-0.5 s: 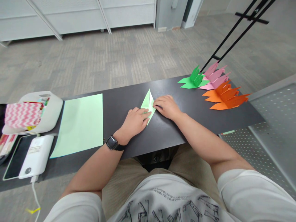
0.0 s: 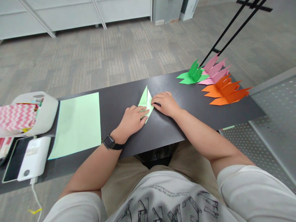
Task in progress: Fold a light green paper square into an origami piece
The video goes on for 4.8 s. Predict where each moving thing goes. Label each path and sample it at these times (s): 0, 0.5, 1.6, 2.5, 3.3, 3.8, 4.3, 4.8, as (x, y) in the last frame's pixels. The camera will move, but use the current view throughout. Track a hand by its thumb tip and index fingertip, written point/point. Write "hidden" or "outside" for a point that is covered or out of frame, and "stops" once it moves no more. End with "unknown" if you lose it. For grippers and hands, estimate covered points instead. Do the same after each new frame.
light green folded origami paper: (147, 104) (147, 103) (147, 104) (146, 103) (146, 103) (147, 103) (145, 108) (145, 110)
left hand: (147, 117)/(149, 112) (146, 117)/(149, 113) (147, 117)/(149, 112) (143, 116)/(149, 112) (144, 116)/(149, 113) (147, 121)/(149, 111) (139, 110)/(142, 103) (141, 110)/(142, 104)
right hand: (153, 105)/(152, 106) (152, 106)/(151, 105) (152, 110)/(149, 103) (149, 115)/(147, 104) (147, 118)/(146, 109) (152, 108)/(150, 105) (151, 111)/(146, 106) (151, 111)/(145, 108)

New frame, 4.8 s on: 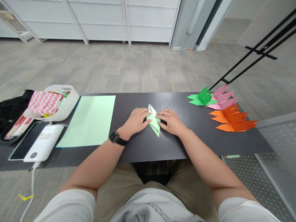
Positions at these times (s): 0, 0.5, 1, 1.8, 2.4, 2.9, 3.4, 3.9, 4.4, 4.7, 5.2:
right hand: (159, 123)/(155, 118) (156, 122)/(152, 118) (156, 122)/(152, 118) (156, 123)/(150, 124) (157, 126)/(151, 129) (157, 129)/(152, 131) (159, 131)/(154, 132) (159, 133)/(155, 132) (160, 135)/(155, 135) (160, 136)/(155, 136) (161, 137)/(156, 138)

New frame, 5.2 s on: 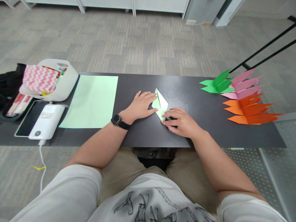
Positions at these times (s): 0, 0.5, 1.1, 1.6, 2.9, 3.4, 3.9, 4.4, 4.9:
left hand: (157, 109)/(159, 98) (158, 110)/(159, 98) (154, 106)/(158, 95) (161, 116)/(160, 109) (160, 116)/(160, 99) (163, 121)/(161, 98) (163, 120)/(160, 97) (158, 103)/(158, 98) (158, 103)/(160, 96)
right hand: (167, 125)/(161, 125) (168, 127)/(162, 127) (167, 127)/(163, 128) (168, 126)/(163, 127) (169, 125)/(163, 125) (165, 110)/(160, 103) stops

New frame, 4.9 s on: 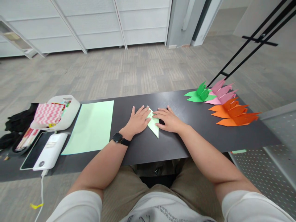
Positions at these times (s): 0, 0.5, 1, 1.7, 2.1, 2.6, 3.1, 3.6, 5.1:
left hand: (150, 118)/(152, 111) (154, 125)/(152, 110) (147, 121)/(150, 118) (150, 125)/(153, 122) (149, 118)/(150, 119) (143, 116)/(151, 116) (153, 127)/(153, 125) (151, 126)/(152, 125) (151, 125)/(152, 125)
right hand: (157, 124)/(152, 119) (157, 122)/(153, 119) (158, 122)/(153, 121) (159, 120)/(156, 121) (162, 120)/(155, 118) (160, 118)/(157, 118) (155, 125)/(155, 125) (157, 124)/(155, 124) (157, 123)/(156, 124)

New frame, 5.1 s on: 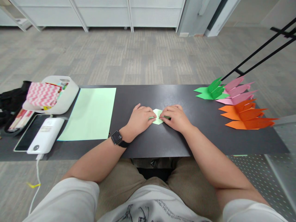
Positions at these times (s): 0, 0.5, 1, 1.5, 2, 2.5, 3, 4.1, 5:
left hand: (155, 119)/(156, 119) (154, 122)/(158, 121) (155, 128)/(158, 123) (154, 131)/(158, 122) (155, 130)/(158, 123) (149, 128)/(150, 124) (161, 135)/(162, 124) (163, 134)/(164, 124) (161, 129)/(160, 128)
right hand: (161, 117)/(161, 119) (161, 117)/(161, 119) (165, 118)/(162, 110) (166, 116)/(163, 116) (161, 120)/(158, 120) (162, 121)/(158, 121) (163, 123)/(157, 122) (172, 111)/(166, 110) (171, 115)/(162, 112)

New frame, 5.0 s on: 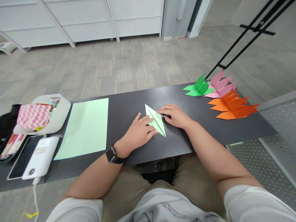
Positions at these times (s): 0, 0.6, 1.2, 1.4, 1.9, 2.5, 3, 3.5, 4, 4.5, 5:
left hand: (156, 131)/(156, 131) (154, 128)/(152, 123) (151, 125)/(153, 123) (151, 125)/(152, 125) (152, 127)/(153, 123) (151, 123)/(152, 125) (150, 123)/(151, 124) (149, 123)/(149, 124) (149, 121)/(150, 122) (148, 123)/(151, 124) (146, 124)/(151, 123)
right hand: (165, 116)/(155, 115) (158, 123)/(155, 122) (157, 122)/(155, 122) (156, 124)/(154, 122) (155, 123)/(154, 123) (155, 123)/(154, 123) (155, 123)/(155, 123) (154, 121)/(156, 122) stops

